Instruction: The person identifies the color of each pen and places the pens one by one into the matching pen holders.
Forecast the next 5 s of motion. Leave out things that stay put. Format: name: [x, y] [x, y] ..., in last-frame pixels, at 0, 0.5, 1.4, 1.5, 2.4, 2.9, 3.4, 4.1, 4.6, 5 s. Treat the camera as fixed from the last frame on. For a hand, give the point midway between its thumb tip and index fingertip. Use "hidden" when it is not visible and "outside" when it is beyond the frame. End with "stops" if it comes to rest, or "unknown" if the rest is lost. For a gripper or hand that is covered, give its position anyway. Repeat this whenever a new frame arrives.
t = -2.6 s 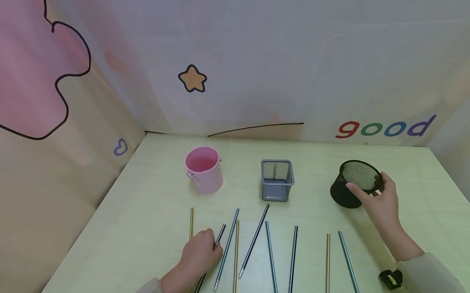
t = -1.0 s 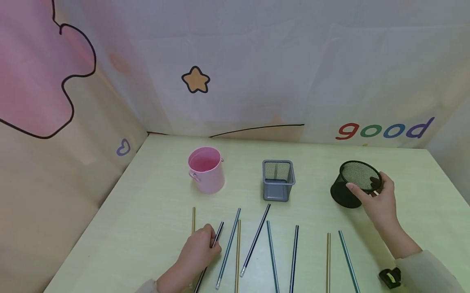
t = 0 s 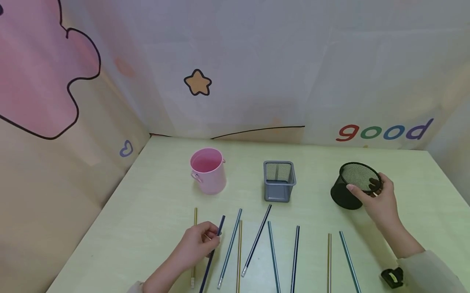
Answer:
dark navy pen: [211, 256] [217, 255] [239, 251] [241, 249] [244, 227] [251, 218] [257, 208] [265, 187] [275, 177] [283, 172]
left hand: [224, 231] [229, 231] [237, 230] [239, 230] [241, 216] [246, 208] [252, 199] [262, 181] [273, 172] [282, 167]

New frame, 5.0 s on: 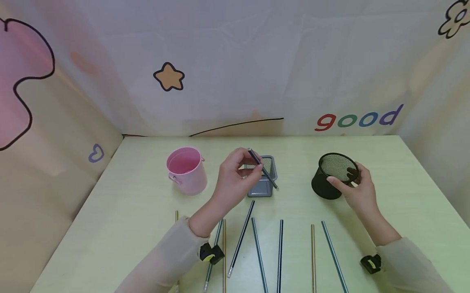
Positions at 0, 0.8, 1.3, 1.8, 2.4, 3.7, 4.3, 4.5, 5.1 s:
dark navy pen: [264, 169] [291, 155] [310, 147] [325, 149] [328, 161] [326, 170] stops
left hand: [262, 164] [286, 149] [305, 141] [320, 143] [322, 154] [319, 166] [316, 168] [314, 168] [311, 174]

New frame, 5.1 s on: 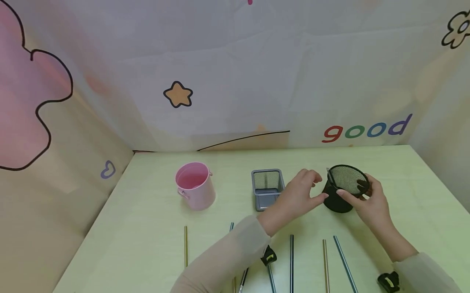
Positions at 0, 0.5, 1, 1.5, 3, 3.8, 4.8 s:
dark navy pen: [292, 269] [292, 269] [292, 269] [292, 269] [289, 270] [291, 271] [312, 260]
left hand: [319, 186] [315, 197] [303, 213] [296, 231] [288, 249] [291, 255] [312, 236]

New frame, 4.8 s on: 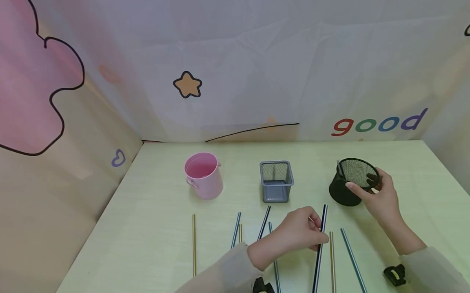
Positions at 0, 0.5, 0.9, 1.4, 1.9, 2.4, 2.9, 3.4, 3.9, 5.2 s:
dark navy pen: [319, 251] [331, 242] [343, 228] [349, 203] [347, 185] [350, 178] [354, 178] [355, 185] [355, 184] [360, 184]
left hand: [319, 228] [330, 219] [339, 212] [342, 194] [339, 179] [340, 175] [346, 177] [348, 183] [350, 181] [355, 182]

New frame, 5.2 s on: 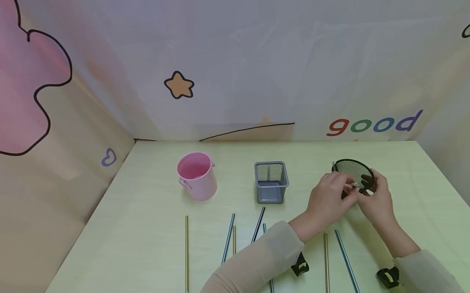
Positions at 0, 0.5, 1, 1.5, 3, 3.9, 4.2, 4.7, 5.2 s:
dark navy pen: [254, 237] [254, 237] [254, 237] [254, 237] [254, 237] [256, 257] [256, 257] [253, 253] [255, 258]
left hand: [349, 184] [344, 185] [323, 186] [298, 188] [259, 217] [257, 225] [259, 226] [261, 224] [265, 222]

